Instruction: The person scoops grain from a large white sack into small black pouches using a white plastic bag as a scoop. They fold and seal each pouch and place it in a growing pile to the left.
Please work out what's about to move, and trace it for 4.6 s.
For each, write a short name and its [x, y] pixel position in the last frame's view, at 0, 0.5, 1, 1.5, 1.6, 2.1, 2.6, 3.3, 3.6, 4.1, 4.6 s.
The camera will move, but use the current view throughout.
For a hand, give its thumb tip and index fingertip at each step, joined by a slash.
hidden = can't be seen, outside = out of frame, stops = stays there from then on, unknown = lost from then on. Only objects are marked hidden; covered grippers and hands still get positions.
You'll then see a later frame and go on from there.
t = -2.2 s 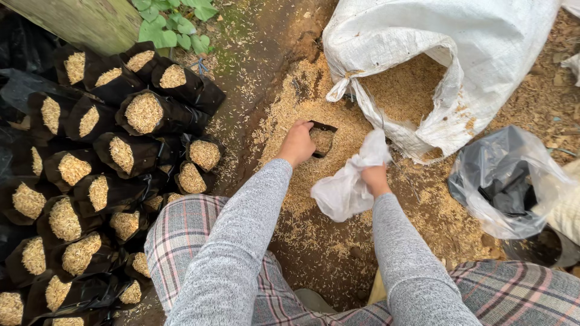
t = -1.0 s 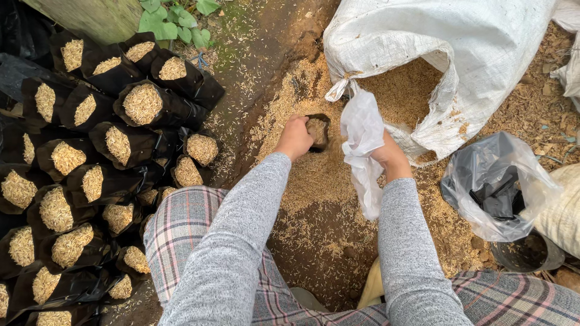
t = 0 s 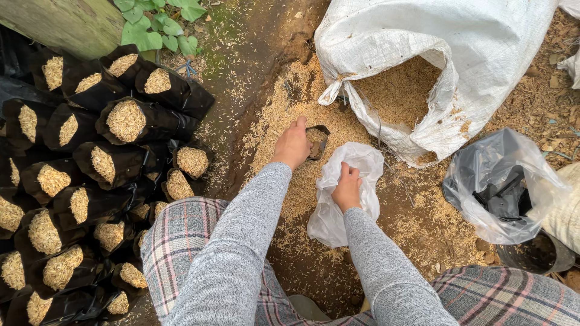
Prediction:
small black pouch: [316, 142] [317, 143] [316, 144] [317, 140] [318, 139] [321, 140] [319, 141] [322, 140] [327, 133] [321, 136] [313, 139]
thin white plastic bag: [344, 194] [346, 197] [344, 191] [338, 196] [339, 196] [356, 157] [346, 152] [367, 188] [343, 194] [341, 189] [333, 193]
left hand: [311, 146]/[303, 122] [310, 144]/[302, 127] [301, 145]/[310, 135] [303, 147]/[306, 130] [303, 148]/[307, 130] [308, 152]/[312, 130] [308, 150]/[313, 131] [305, 149]/[318, 139] [316, 142]/[326, 132] [312, 139]/[313, 126] [300, 142]/[305, 128]
right hand: [339, 185]/[342, 160] [339, 188]/[343, 169] [335, 183]/[342, 160] [340, 170]/[352, 164] [342, 167]/[348, 165] [345, 139]/[350, 125] [332, 141]/[337, 122] [358, 169]/[365, 154] [332, 184]/[338, 156] [334, 182]/[339, 157] [333, 166]/[338, 161]

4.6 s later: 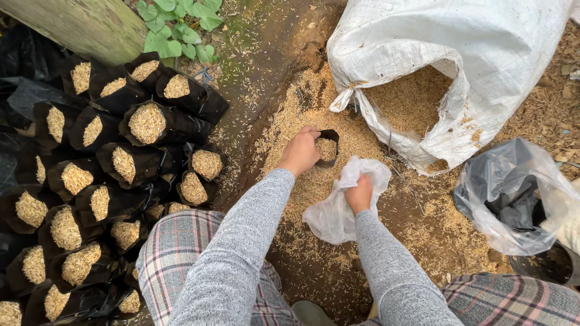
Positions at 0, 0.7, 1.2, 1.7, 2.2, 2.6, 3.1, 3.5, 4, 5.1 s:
small black pouch: [326, 148] [329, 148] [329, 151] [326, 148] [325, 148] [325, 149] [322, 147] [318, 135] [373, 116] [337, 141]
thin white plastic bag: [344, 201] [353, 164] [373, 183] [352, 219] [346, 220] [351, 177] [371, 200] [370, 215] stops
left hand: [313, 150]/[319, 136] [315, 155]/[322, 137] [313, 162]/[329, 150] [316, 151]/[317, 130] [312, 148]/[306, 145] [314, 150]/[306, 146] [309, 142]/[302, 137] [295, 134]/[290, 137] [343, 96]/[339, 103] [317, 140]/[313, 149]
right hand: [345, 174]/[350, 169] [341, 150]/[350, 130] [352, 160]/[364, 150] [340, 205]/[351, 187] [351, 196]/[357, 184] [346, 153]/[356, 135] [363, 181]/[364, 164] [358, 153]/[362, 142] [416, 110]/[410, 122] [360, 130]/[358, 137]

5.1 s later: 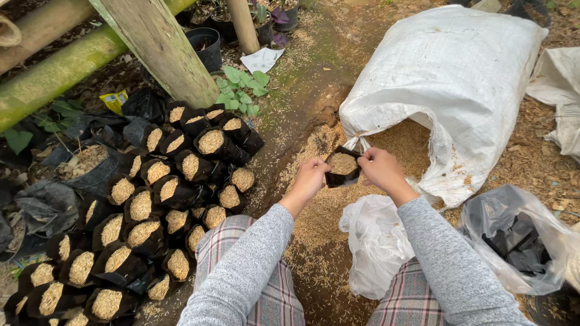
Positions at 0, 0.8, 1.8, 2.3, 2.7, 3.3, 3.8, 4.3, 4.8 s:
small black pouch: [343, 168] [348, 179] [333, 161] [338, 160] [338, 160] [334, 157] [344, 160] [353, 179] [356, 177]
left hand: [328, 167]/[325, 173] [337, 199]/[345, 159] [331, 184]/[318, 153] [335, 184]/[321, 154] [336, 184]/[322, 153] [328, 181]/[319, 146] [341, 189]/[330, 153] [333, 180]/[339, 171] [343, 194]/[346, 170]
right hand: [359, 159]/[358, 166] [358, 156]/[356, 162] [355, 169]/[356, 167] [348, 183]/[355, 181] [351, 178]/[356, 178] [358, 161]/[356, 160] [363, 158]/[356, 161] [366, 159]/[361, 163] [370, 158]/[365, 160]

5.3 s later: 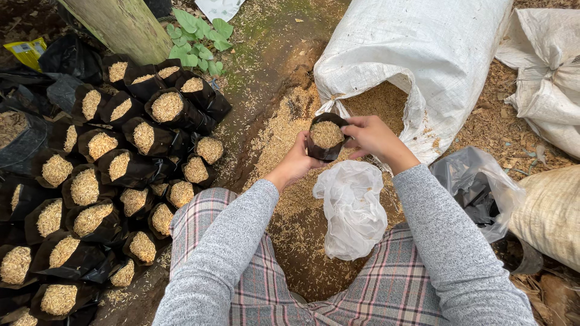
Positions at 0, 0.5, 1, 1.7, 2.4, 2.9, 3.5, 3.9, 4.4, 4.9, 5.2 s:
small black pouch: [326, 138] [337, 144] [323, 144] [304, 143] [297, 143] [328, 151] [326, 141] [302, 140] [314, 135] [310, 150] [315, 151]
thin white plastic bag: [351, 207] [351, 207] [351, 207] [341, 203] [333, 208] [358, 170] [368, 177] [359, 199] [350, 210] stops
left hand: [324, 165]/[315, 131] [304, 128]/[318, 136] [304, 138]/[323, 140] [282, 132]/[302, 138] [275, 132]/[289, 138] [309, 136]/[319, 142] [305, 133]/[323, 137] [284, 134]/[297, 137] [288, 134]/[298, 138] [287, 139]/[300, 142] [293, 139]/[302, 144]
right hand: [344, 128]/[341, 127] [352, 123]/[341, 123] [338, 123]/[333, 131] [318, 193]/[325, 173] [317, 185]/[324, 179] [360, 155]/[367, 143] [370, 160]/[372, 155] [343, 179]/[342, 168] [328, 135]/[329, 136] [324, 129]/[322, 125] [336, 138]/[329, 137]

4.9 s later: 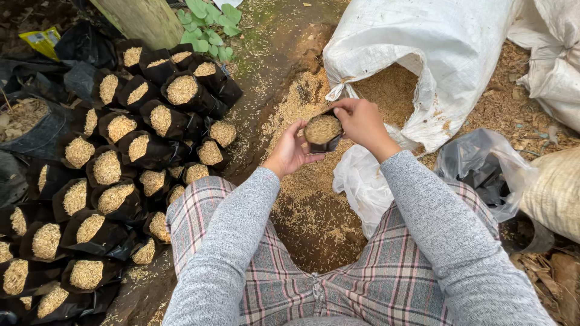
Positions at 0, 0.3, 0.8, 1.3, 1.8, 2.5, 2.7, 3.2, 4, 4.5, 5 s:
small black pouch: [323, 131] [327, 133] [334, 136] [334, 127] [329, 127] [324, 116] [324, 116] [330, 120] [330, 128] [326, 138] [313, 135]
left hand: [299, 121]/[312, 125] [306, 121]/[314, 127] [311, 136]/[325, 134] [315, 145]/[316, 131] [323, 154]/[322, 125] [319, 143]/[309, 112] [317, 142]/[312, 110] [320, 147]/[312, 113] [309, 134]/[320, 128] [296, 131]/[311, 135] [291, 126]/[311, 131]
right hand: [336, 109]/[334, 106] [348, 119]/[341, 118] [347, 122]/[340, 116] [353, 124]/[345, 121] [349, 116]/[344, 113] [331, 143]/[338, 143] [333, 142]/[340, 142] [349, 117]/[342, 119] [346, 115]/[342, 108] [336, 118]/[331, 122] [363, 138]/[367, 140]

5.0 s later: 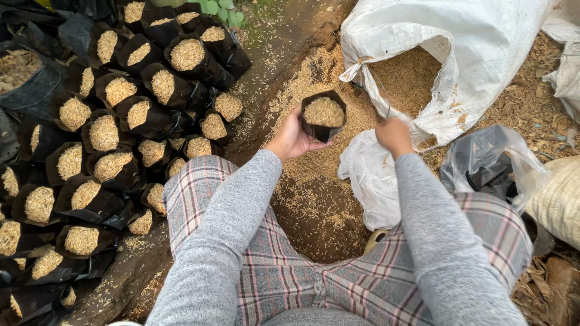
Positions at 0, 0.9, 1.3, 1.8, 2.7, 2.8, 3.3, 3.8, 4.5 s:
small black pouch: [324, 116] [315, 115] [313, 113] [335, 114] [330, 106] [328, 104] [326, 110] [324, 113] [297, 86]
thin white plastic bag: [371, 177] [362, 172] [360, 176] [362, 144] [394, 163] [384, 159] [355, 174] stops
left hand: [302, 104]/[322, 111] [295, 99]/[307, 109] [294, 97]/[304, 107] [315, 99]/[323, 104] [308, 95]/[323, 101] [306, 93]/[317, 99] [302, 93]/[309, 96] [303, 105]/[317, 106] [228, 81]/[229, 82]
right hand: [374, 124]/[378, 126] [328, 179]/[332, 163] [329, 175]/[332, 165] [377, 127]/[376, 118] [374, 160]/[373, 150] [366, 161]/[367, 145] [346, 107]/[337, 112] [343, 104]/[337, 103] [313, 82]/[315, 83]

